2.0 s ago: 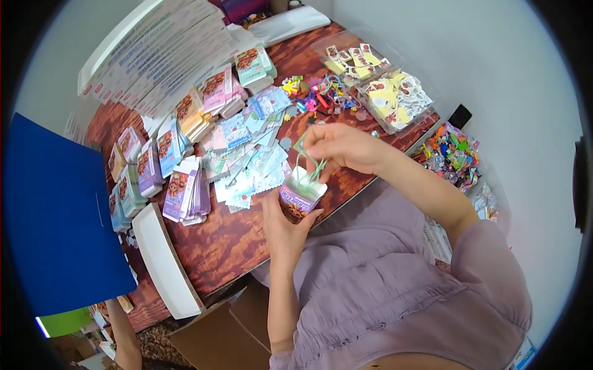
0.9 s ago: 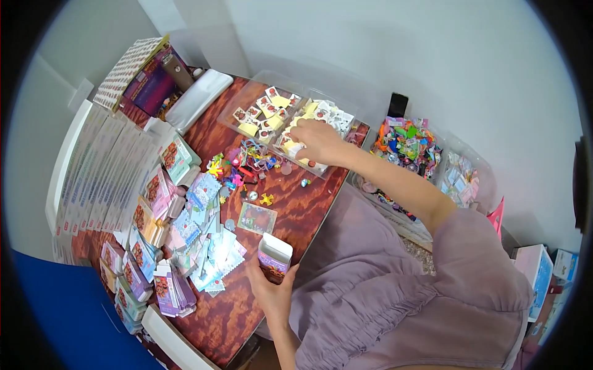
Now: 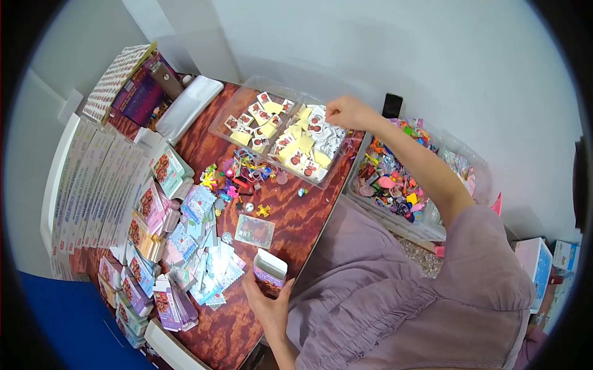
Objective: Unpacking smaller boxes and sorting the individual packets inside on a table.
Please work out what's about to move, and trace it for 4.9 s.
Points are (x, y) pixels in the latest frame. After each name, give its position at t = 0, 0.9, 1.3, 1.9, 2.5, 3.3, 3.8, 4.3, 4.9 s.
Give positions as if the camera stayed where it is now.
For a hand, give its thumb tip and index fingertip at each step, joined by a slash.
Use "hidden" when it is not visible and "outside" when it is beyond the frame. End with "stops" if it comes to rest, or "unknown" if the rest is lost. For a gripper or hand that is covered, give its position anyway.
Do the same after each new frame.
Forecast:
purple cartoon box: (269, 274) (267, 274) (265, 275) (266, 275) (267, 276) (265, 272) (293, 235) (314, 158) (291, 196)
yellow-backed sticker: hidden hidden hidden hidden (317, 141) (296, 117) (298, 139) (310, 115) (298, 179)
left hand: (292, 282)/(255, 267) (289, 282)/(254, 269) (290, 284)/(253, 269) (290, 285)/(253, 270) (289, 284)/(252, 270) (285, 279)/(249, 268) (318, 258)/(283, 226) (327, 187)/(303, 149) (307, 207)/(270, 187)
right hand: (328, 124)/(330, 122) (327, 156)/(324, 149) (329, 149)/(333, 144) (328, 134)/(333, 134) (321, 142)/(314, 143) (303, 116)/(306, 115) (303, 134)/(309, 135) (318, 115)/(321, 117) (304, 177)/(308, 173)

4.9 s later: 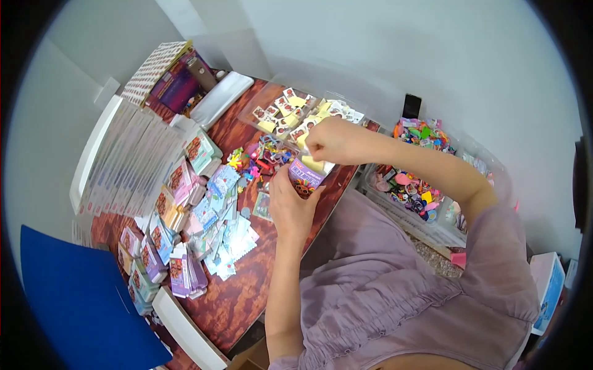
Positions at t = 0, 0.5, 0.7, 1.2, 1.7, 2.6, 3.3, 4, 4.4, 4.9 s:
purple cartoon box: (306, 177) (279, 216) (277, 220) (282, 226) (268, 253) (281, 260) (289, 276) (297, 281) (299, 284) (295, 288)
yellow-backed sticker: (312, 161) (269, 198) (268, 201) hidden hidden hidden hidden hidden hidden hidden
left hand: (320, 188)/(287, 166) (304, 215)/(264, 204) (304, 218)/(264, 209) (305, 222)/(268, 216) (300, 245)/(260, 246) (293, 264)/(260, 252) (297, 280)/(273, 269) (302, 283)/(269, 269) (304, 285)/(288, 269) (299, 288)/(284, 274)
right hand: (317, 159)/(322, 156) (273, 202)/(267, 196) (269, 208)/(263, 202) (272, 218)/(276, 212) (282, 243)/(280, 238) (289, 237)/(281, 228) (294, 263)/(290, 257) (301, 262)/(296, 261) (309, 269)/(299, 267) (300, 272)/(291, 269)

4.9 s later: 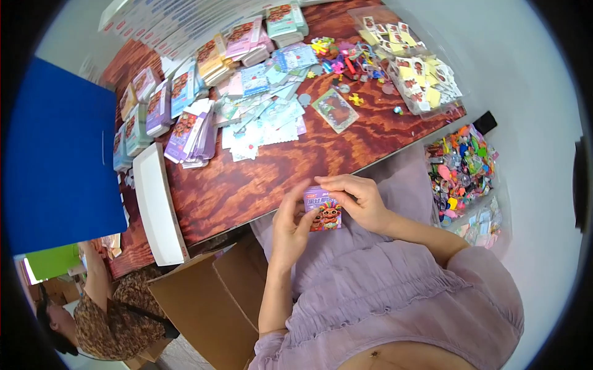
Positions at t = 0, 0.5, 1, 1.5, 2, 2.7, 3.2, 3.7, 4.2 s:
purple cartoon box: (323, 209) (205, 219) (197, 215) stops
purple cartoon box: (186, 131) (186, 131) (197, 127) (201, 139) (289, 172) (299, 207) (308, 203) (318, 210) (320, 213)
left hand: (316, 211)/(309, 187) (203, 218)/(182, 202) (206, 146)/(176, 125) (218, 160)/(178, 140) (295, 188)/(263, 165) (306, 216)/(309, 187) (292, 205)/(297, 190) (310, 217)/(290, 184) (315, 217)/(291, 189)
right hand: (331, 195)/(324, 186) (391, 181)/(389, 174) (383, 128)/(382, 120) (393, 152)/(395, 141) (305, 181)/(296, 165) (313, 190)/(295, 182) (317, 182)/(312, 182) (327, 189)/(326, 176) (325, 195)/(322, 189)

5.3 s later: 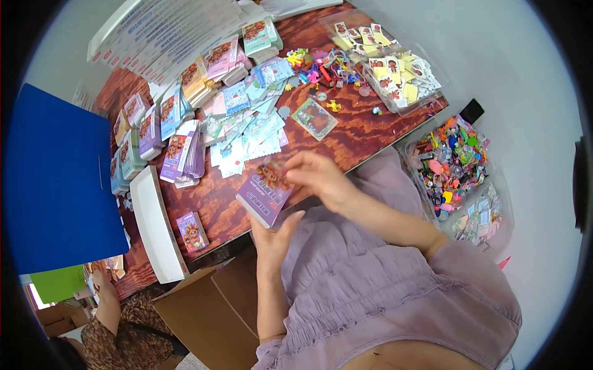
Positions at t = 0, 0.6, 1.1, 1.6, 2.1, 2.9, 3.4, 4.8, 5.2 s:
purple cartoon box: (266, 191) (267, 189) (277, 190) (269, 193) (270, 187) (273, 186) (280, 184) (292, 173) (300, 170)
green-edged picture card: (314, 119) (307, 119) (292, 179) hidden hidden hidden hidden hidden hidden
red and white plastic toy: hidden hidden hidden hidden hidden (326, 59) (327, 69) hidden (304, 142)
left hand: (296, 214)/(259, 187) (279, 203)/(245, 181) (291, 207)/(263, 179) (286, 204)/(253, 183) (283, 200)/(251, 182) (287, 201)/(258, 181) (295, 200)/(264, 180) (304, 189)/(273, 166) (314, 179)/(280, 159)
right hand: (290, 172)/(285, 170) (318, 121)/(304, 97) (286, 170)/(282, 164) (283, 177)/(283, 171) (328, 70)/(328, 67) (336, 55)/(336, 57) (339, 56)/(333, 59) (328, 118)/(333, 109) (305, 155)/(298, 142)

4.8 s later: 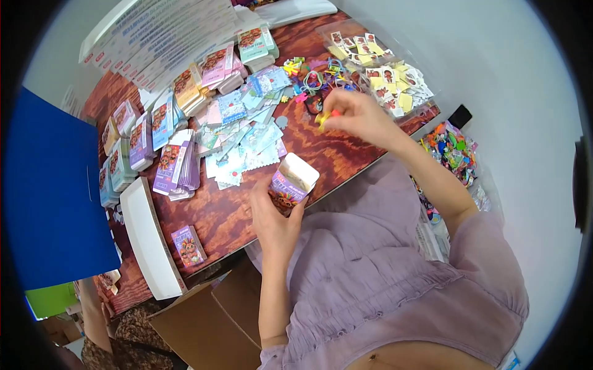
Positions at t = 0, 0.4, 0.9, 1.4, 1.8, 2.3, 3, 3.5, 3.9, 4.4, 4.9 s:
purple cartoon box: (291, 184) (299, 180) (298, 186) (297, 177) (298, 177) (286, 179) (303, 170) (300, 168) (299, 168) (297, 167) (319, 161)
red and white plastic toy: hidden (306, 153) (294, 162) (308, 189) (312, 176) hidden hidden hidden hidden hidden hidden
white cartoon sticker: hidden hidden hidden hidden hidden hidden hidden hidden (402, 92) (425, 82) (360, 124)
left hand: (303, 200)/(272, 177) (313, 190)/(279, 169) (316, 192)/(279, 174) (311, 192)/(278, 172) (309, 194)/(277, 174) (306, 191)/(270, 172) (317, 183)/(290, 161) (316, 183)/(287, 159) (313, 183)/(286, 160) (314, 184)/(285, 162) (326, 175)/(297, 154)
right hand: (327, 128)/(332, 119) (307, 166)/(299, 153) (304, 156)/(297, 147) (316, 188)/(326, 177) (315, 180)/(324, 175) (307, 195)/(307, 181) (403, 84)/(403, 80) (421, 67)/(410, 63) (404, 99)/(410, 97) (419, 86)/(420, 87) (354, 131)/(357, 129)

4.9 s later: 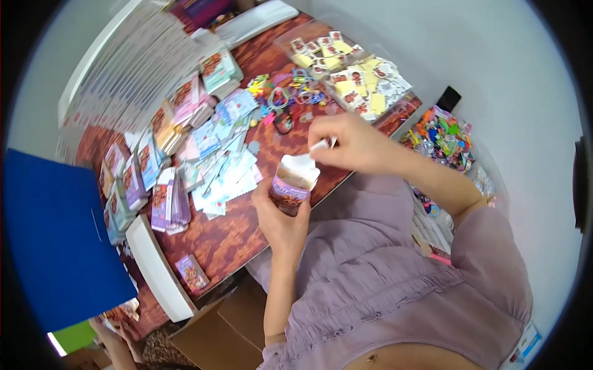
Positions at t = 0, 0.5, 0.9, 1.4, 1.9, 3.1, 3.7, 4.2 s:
purple cartoon box: (293, 184) (275, 207) (260, 210) (281, 218) (294, 231) (278, 232) (180, 261) (176, 270)
white cartoon sticker: (321, 145) (271, 193) (265, 198) hidden hidden hidden hidden hidden
left hand: (303, 195)/(269, 181) (290, 209)/(254, 200) (287, 210)/(246, 206) (288, 227)/(252, 204) (290, 234)/(273, 215) (301, 240)/(257, 216) (198, 260)/(164, 257) (179, 206)/(149, 197)
right hand: (315, 155)/(319, 151) (282, 196)/(254, 181) (279, 204)/(266, 189) (292, 201)/(286, 194) (295, 210)/(288, 204) (285, 216)/(276, 213) (270, 216)/(264, 218) (273, 222)/(269, 225)

